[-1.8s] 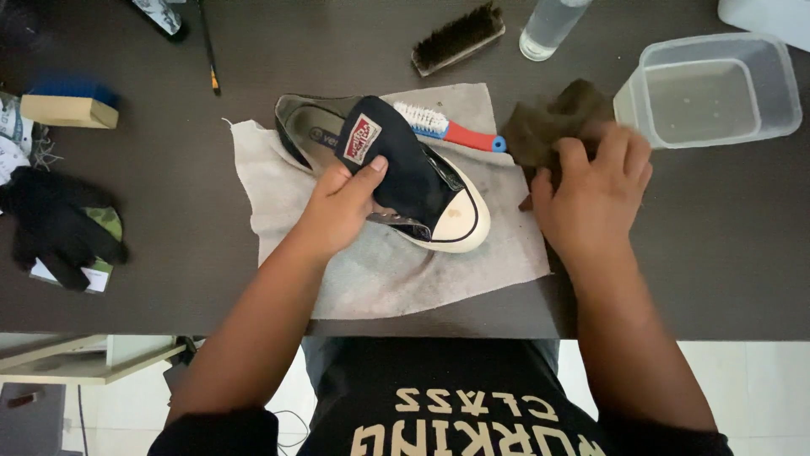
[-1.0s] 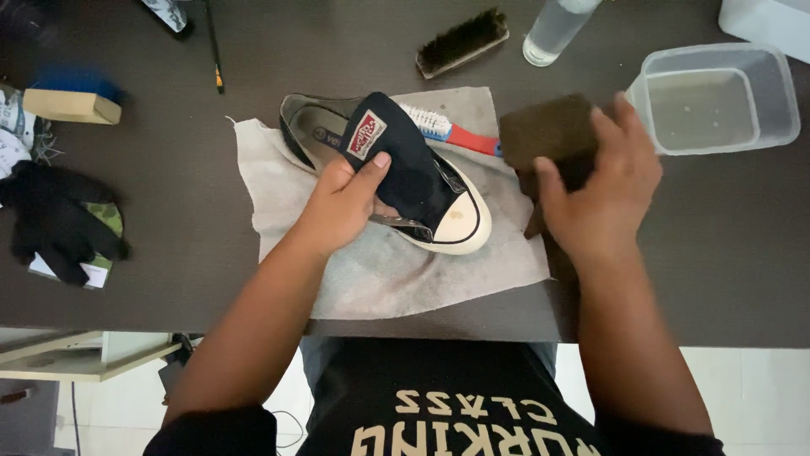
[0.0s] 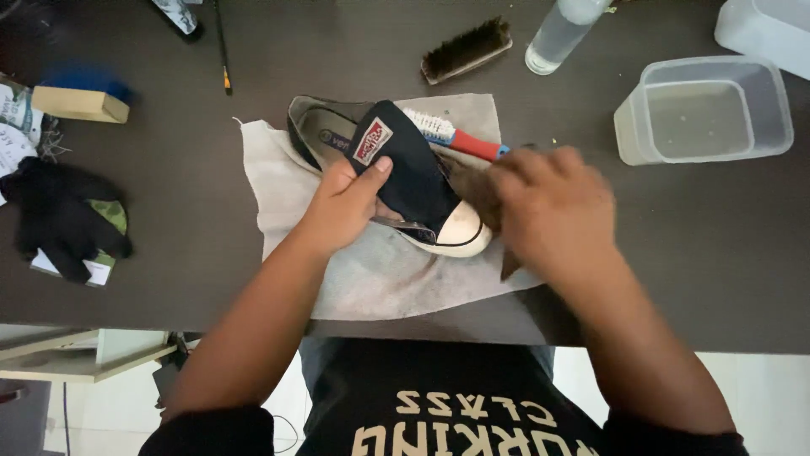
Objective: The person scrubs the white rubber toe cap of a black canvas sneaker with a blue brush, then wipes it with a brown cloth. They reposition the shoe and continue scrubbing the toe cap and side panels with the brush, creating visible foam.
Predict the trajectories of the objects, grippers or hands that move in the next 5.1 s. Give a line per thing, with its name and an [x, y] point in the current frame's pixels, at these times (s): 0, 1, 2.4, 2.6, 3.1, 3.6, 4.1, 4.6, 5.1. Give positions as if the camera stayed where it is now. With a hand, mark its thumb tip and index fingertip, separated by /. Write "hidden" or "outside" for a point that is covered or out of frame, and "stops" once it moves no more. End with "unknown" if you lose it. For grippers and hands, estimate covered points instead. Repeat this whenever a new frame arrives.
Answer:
brown cloth: [487, 196] [608, 116] [585, 111] stops
blue and red scrub brush with white bristles: [453, 137] [453, 137] [473, 145] [518, 138] [537, 104] [492, 148] stops
clear plastic flip-cap bottle: [562, 32] [562, 32] [562, 32] [562, 32] [562, 32] [562, 32] [562, 32] [573, 8] [548, 64]
left hand: [396, 153]/[401, 174] [388, 165]/[403, 154] [374, 138]/[401, 144] [375, 143]/[401, 149] [376, 139]/[400, 143] [374, 143]/[399, 145] [371, 146]/[399, 140] [374, 154]/[397, 142] [371, 146]/[397, 145]
right hand: [515, 209]/[495, 180] [647, 143]/[633, 89] [501, 169]/[507, 158] [552, 164]/[558, 154] [559, 125]/[564, 128] [515, 165]/[529, 169] [572, 20]/outside [550, 34]/outside [545, 98]/[522, 42]

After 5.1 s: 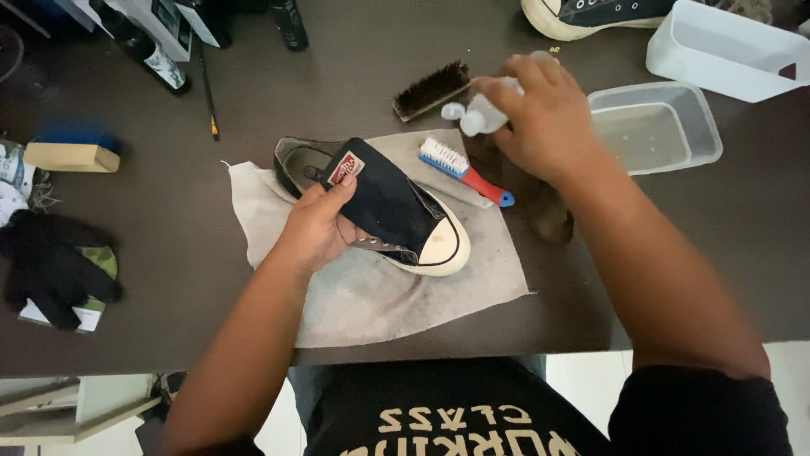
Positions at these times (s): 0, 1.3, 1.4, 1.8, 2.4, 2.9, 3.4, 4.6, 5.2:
blue and red scrub brush with white bristles: [466, 174] [466, 174] [466, 174] [466, 174] [466, 174] [466, 174] [466, 174] [746, 101] [662, 139]
clear plastic flip-cap bottle: [502, 99] [491, 80] [490, 80] [493, 78] [521, 55] [535, 45] [542, 43] stops
left hand: [353, 178]/[376, 176] [351, 179]/[375, 174] [352, 179]/[374, 181] [351, 178]/[375, 178] [352, 180]/[373, 175] [353, 179]/[377, 178] [353, 180]/[380, 178] [381, 220]/[390, 200] [366, 213]/[394, 190]
right hand: [505, 128]/[479, 82] [478, 94]/[450, 92] [471, 97]/[449, 95] [468, 90]/[452, 87] [505, 77]/[531, 19] [521, 51]/[544, 22] [568, 50]/[602, 58] [748, 136]/[749, 119] [673, 155]/[671, 143]

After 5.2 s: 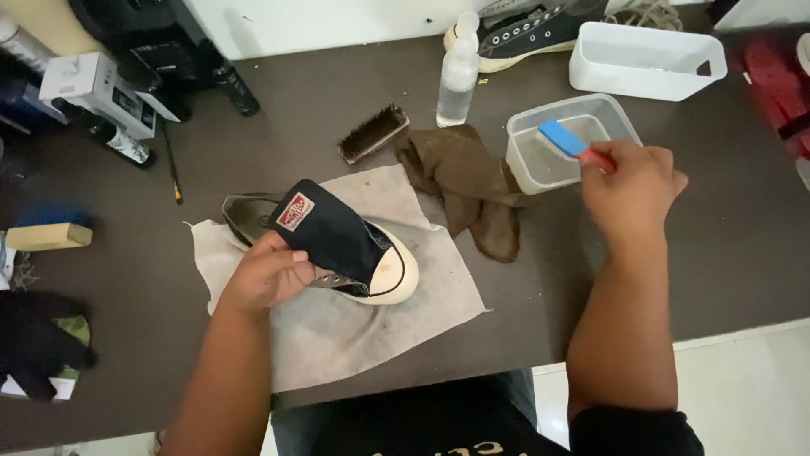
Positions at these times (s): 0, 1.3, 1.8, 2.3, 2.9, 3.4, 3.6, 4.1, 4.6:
blue and red scrub brush with white bristles: [580, 149] [575, 149] [588, 129] [596, 118] [610, 119] [628, 110] [635, 108] [624, 112] [625, 112]
left hand: [306, 256]/[331, 230] [303, 239]/[333, 220] [304, 233]/[332, 212] [306, 226]/[334, 219] [306, 227]/[333, 217] [308, 228]/[323, 225] [308, 227]/[332, 227] stops
right hand: [592, 163]/[591, 152] [589, 156]/[578, 153] [604, 148]/[601, 135] [610, 138]/[610, 127] [622, 143]/[619, 122] [642, 142]/[641, 120] [651, 141]/[647, 119] [641, 145]/[638, 120] [642, 143]/[639, 120]

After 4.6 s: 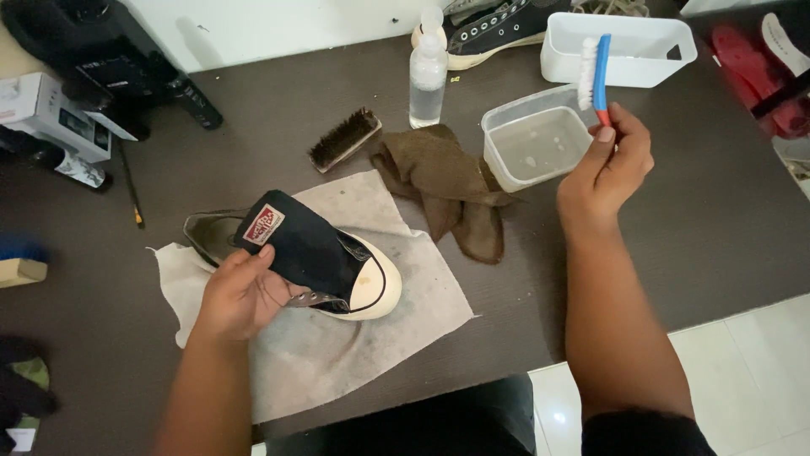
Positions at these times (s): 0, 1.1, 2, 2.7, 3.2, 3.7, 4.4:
blue and red scrub brush with white bristles: [599, 99] [570, 109] [576, 103] [490, 204] [407, 237] [386, 298] [357, 251]
left hand: [272, 244]/[304, 238] [271, 248]/[302, 234] [270, 246]/[306, 228] [291, 221]/[326, 232] [335, 248]/[331, 265] [320, 261]/[328, 256] [320, 241]/[331, 259]
right hand: [619, 130]/[614, 107] [602, 140]/[595, 108] [590, 135]/[598, 110] [506, 165]/[511, 184] [397, 185]/[422, 209] [364, 258]/[352, 263] [351, 205]/[368, 214]

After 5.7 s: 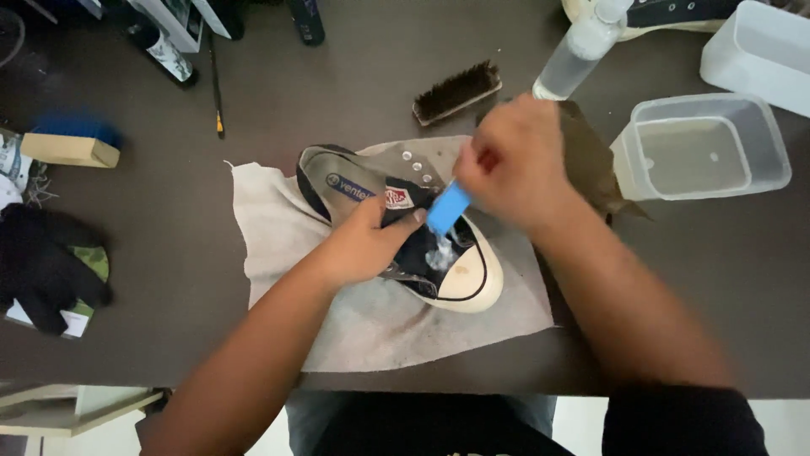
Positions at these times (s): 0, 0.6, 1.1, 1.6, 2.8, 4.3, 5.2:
blue and red scrub brush with white bristles: [458, 196] [482, 191] [442, 251] [455, 223] [474, 219] [537, 178] [485, 195]
left hand: [423, 200]/[427, 221] [426, 202]/[424, 229] [421, 201]/[426, 237] [420, 206]/[421, 241] [418, 204]/[415, 229] [443, 228]/[470, 198] [462, 190]/[451, 189]
right hand: [461, 148]/[487, 165] [492, 140]/[520, 165] [440, 195]/[468, 211] [459, 172]/[487, 188] [475, 172]/[499, 176] [563, 124]/[587, 147] [497, 147]/[523, 157]

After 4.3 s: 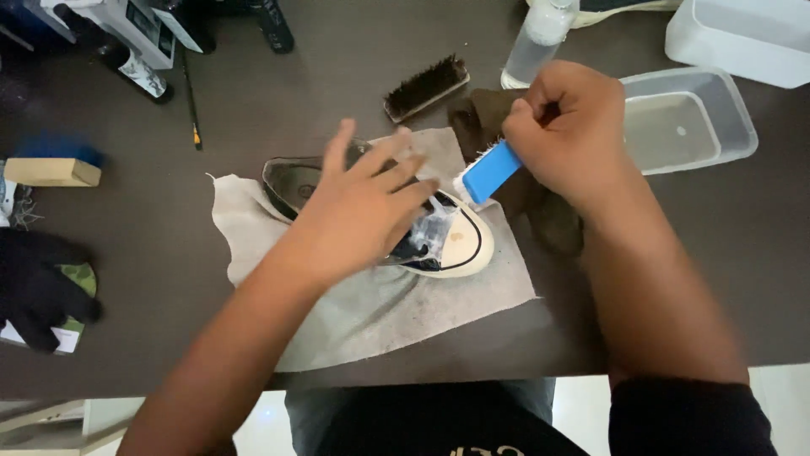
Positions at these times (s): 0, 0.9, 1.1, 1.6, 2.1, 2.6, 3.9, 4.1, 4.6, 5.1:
blue and red scrub brush with white bristles: [501, 162] [456, 183] [453, 186] [450, 197] [447, 213] [446, 201] [456, 217] [460, 192] [446, 211] [439, 227]
left hand: [414, 218]/[438, 187] [432, 180]/[421, 180] [434, 181]/[421, 178] [433, 185]/[420, 176] [431, 184]/[417, 180] [434, 185]/[424, 181] [391, 207]/[401, 204] [397, 211]/[406, 200] [394, 206]/[399, 198] [397, 209]/[399, 202]
right hand: [521, 107]/[545, 128] [463, 136]/[488, 143] [457, 133]/[480, 142] [457, 145]/[477, 153] [438, 169]/[460, 170] [446, 159]/[461, 153] [450, 160]/[480, 173] [451, 134]/[484, 151] [431, 165]/[453, 174] [419, 177]/[447, 182]

